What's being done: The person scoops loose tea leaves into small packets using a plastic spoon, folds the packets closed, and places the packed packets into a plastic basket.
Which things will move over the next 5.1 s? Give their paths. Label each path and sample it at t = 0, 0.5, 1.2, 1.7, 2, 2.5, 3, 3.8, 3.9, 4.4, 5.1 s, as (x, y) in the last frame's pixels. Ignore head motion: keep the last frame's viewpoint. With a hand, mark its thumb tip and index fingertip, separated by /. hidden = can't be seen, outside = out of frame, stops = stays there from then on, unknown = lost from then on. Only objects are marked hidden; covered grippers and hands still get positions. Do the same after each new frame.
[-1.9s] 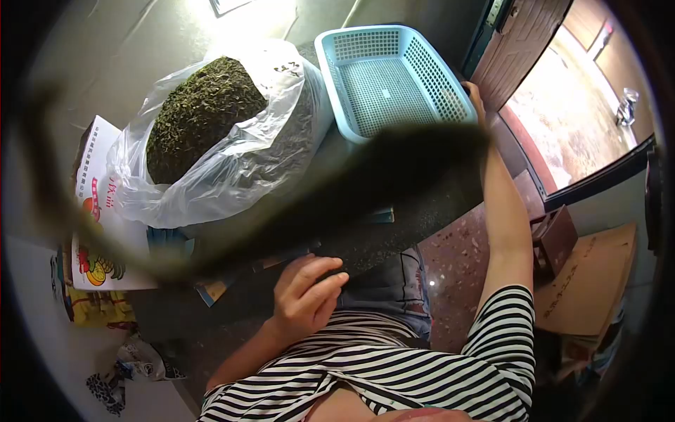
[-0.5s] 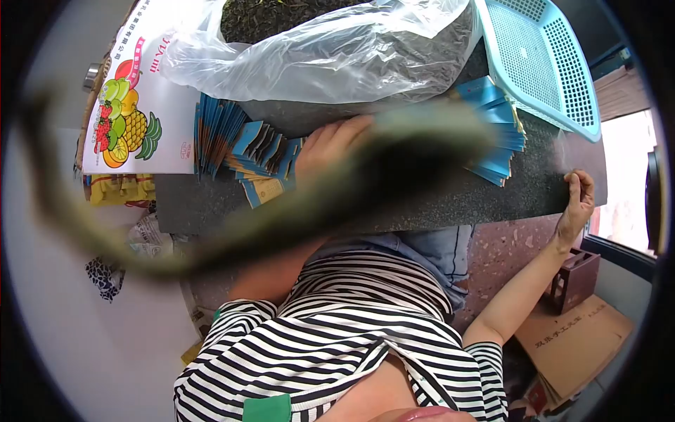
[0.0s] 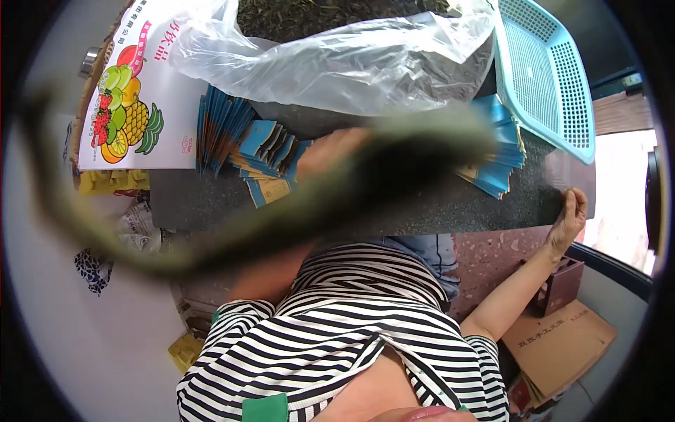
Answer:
clear plastic spoon: (557, 172) (556, 104) outside outside outside outside outside hidden hidden hidden hidden
blue and gold tea packet: hidden (368, 74) outside outside outside outside outside outside outside outside outside
left hand: (370, 150)/(371, 139) (280, 99)/(262, 87) (324, 20)/(296, 5) outside outside outside outside outside outside outside outside
right hand: (568, 192)/(570, 187) (620, 114)/(593, 102) outside outside outside outside unknown

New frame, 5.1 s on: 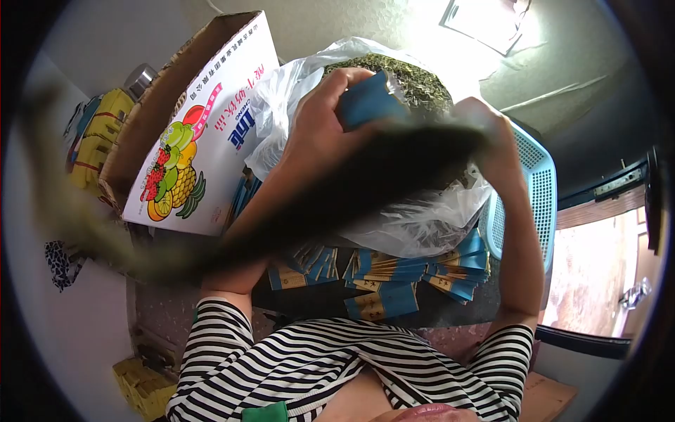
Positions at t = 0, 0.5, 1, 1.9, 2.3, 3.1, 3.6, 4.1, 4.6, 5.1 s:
blue and gold tea packet: (368, 102) (375, 107) (408, 99) (426, 98) (431, 91) (557, 132) (514, 138) stops
left hand: (385, 121)/(371, 80) (391, 127)/(378, 85) (428, 121)/(408, 78) (453, 119)/(435, 76) (413, 59)/(448, 98) (426, 143)/(436, 136) (330, 235)/(333, 224) (335, 237)/(336, 224) (232, 267)/(263, 227) (420, 394)/(463, 348)
right hand: (463, 110)/(457, 110) (479, 90)/(465, 92) (476, 93)/(458, 85) (518, 89)/(499, 74) (524, 86)/(511, 70) (573, 136)/(573, 129) (525, 135)/(524, 131) (522, 130)/(521, 119) (547, 136)/(546, 125) (553, 209)/(555, 196)

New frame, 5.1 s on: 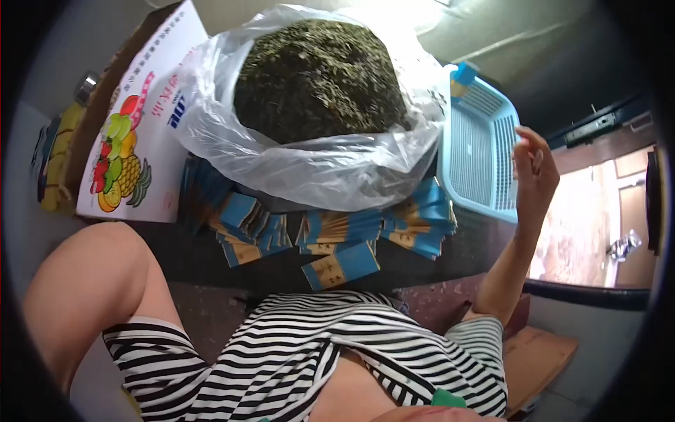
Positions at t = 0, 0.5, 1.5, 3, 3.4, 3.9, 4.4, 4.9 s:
clear plastic spoon: hidden (435, 265) (396, 259) (365, 181) (373, 154) (348, 165) (375, 98) (395, 72)
blue and gold tea packet: (341, 267) (341, 267) (343, 251) (307, 211) (296, 199) (291, 191) (324, 114) (289, 89)
left hand: (292, 354)/(340, 286) (266, 309)/(270, 265) (344, 276)/(347, 234) (317, 240)/(286, 176) (307, 231)/(272, 166) (312, 223)/(279, 157) (327, 139)/(311, 92) (296, 114)/(271, 75)
right hand: (513, 143)/(512, 129) (485, 232)/(456, 228) (380, 262)/(382, 260) (408, 167)/(387, 172) (446, 118)/(408, 132) (372, 116)/(338, 159) (393, 64)/(371, 94) (420, 53)/(421, 67)

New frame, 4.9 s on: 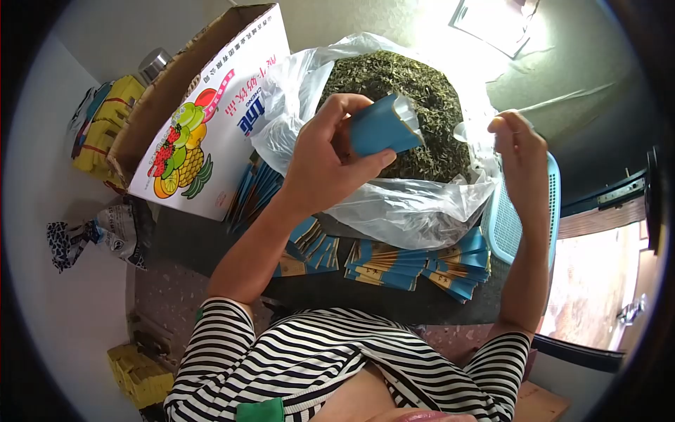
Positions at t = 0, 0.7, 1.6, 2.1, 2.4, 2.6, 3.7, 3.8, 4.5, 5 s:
clear plastic spoon: (472, 131) (450, 104) (468, 104) (441, 91) (463, 87) (452, 89) (442, 118) (454, 111) (476, 94) (501, 106)
blue and gold tea packet: (380, 127) (373, 119) (392, 96) (371, 101) (386, 99) (404, 100) (369, 111) (375, 112) (423, 106) (430, 105)
left hand: (387, 155)/(370, 111) (375, 143)/(365, 105) (397, 120)/(382, 81) (381, 124)/(364, 88) (394, 122)/(375, 84) (410, 125)/(390, 84) (374, 135)/(360, 97) (379, 136)/(366, 98) (430, 135)/(412, 94) (444, 130)/(420, 91)
right hand: (498, 119)/(494, 130) (476, 87)/(464, 98) (488, 94)/(481, 96) (456, 79)/(446, 90) (486, 70)/(473, 83) (476, 76)/(460, 87) (452, 106)/(443, 114) (469, 98)/(457, 107) (496, 99)/(482, 95) (523, 105)/(510, 104)

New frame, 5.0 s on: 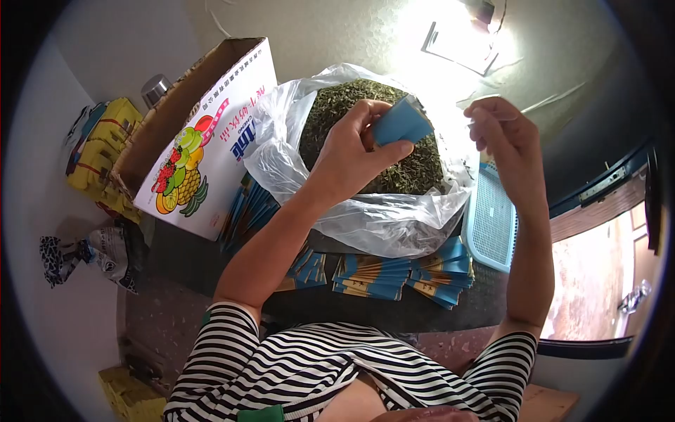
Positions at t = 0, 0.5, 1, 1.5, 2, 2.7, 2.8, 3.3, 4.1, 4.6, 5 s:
clear plastic spoon: (459, 119) hidden hidden hidden hidden hidden hidden (542, 195) (415, 309) (415, 329) (413, 330)
blue and gold tea packet: (398, 126) (387, 125) (417, 252) (473, 262) (516, 165) (504, 157) stops
left hand: (410, 146)/(390, 114) (395, 123)/(392, 133) (429, 280)/(436, 238) (443, 294)/(452, 286) (412, 317)/(425, 313) (407, 315)/(422, 309) (407, 315)/(422, 309) (407, 317)/(419, 312) (370, 283)/(381, 265) (371, 281)/(373, 265) (367, 275)/(367, 265)
right hand: (479, 116)/(468, 117) (488, 134)/(477, 121) (464, 274)/(467, 258) (515, 268)/(516, 262) (529, 164)/(528, 165) (514, 150)/(514, 151) (513, 150)/(514, 150) (550, 157)/(545, 159) (447, 287)/(430, 291) (445, 308)/(429, 314) (445, 311)/(429, 315)

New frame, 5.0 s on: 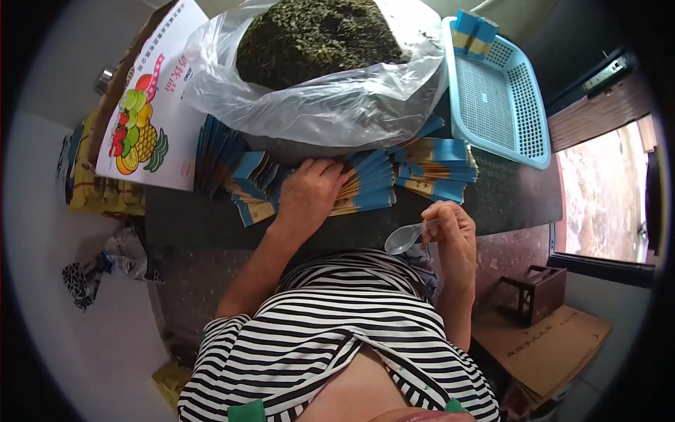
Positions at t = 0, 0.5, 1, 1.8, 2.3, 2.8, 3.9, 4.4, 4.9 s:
clear plastic spoon: (407, 236) (412, 217) (449, 152) (361, 21) (363, 8) (350, 9) (339, 19) (356, 47) (332, 35)
blue and gold tea packet: hidden hidden (350, 149) (314, 56) (320, 37) (310, 32) (300, 44) (261, 35) (265, 36)
left hand: (342, 179)/(339, 168) (335, 180)/(336, 175) (319, 174)/(311, 170) (307, 92)/(297, 26) (322, 69)/(309, 12) (312, 63)/(302, 6) (301, 70)/(297, 26) (263, 60)/(251, 22) (266, 58)/(257, 22)
right hand: (443, 207)/(424, 216) (453, 195)/(435, 202) (511, 143)/(481, 139) outside/(363, 7) outside outside outside/(346, 11) (362, 25)/(373, 36) (337, 20)/(337, 28)

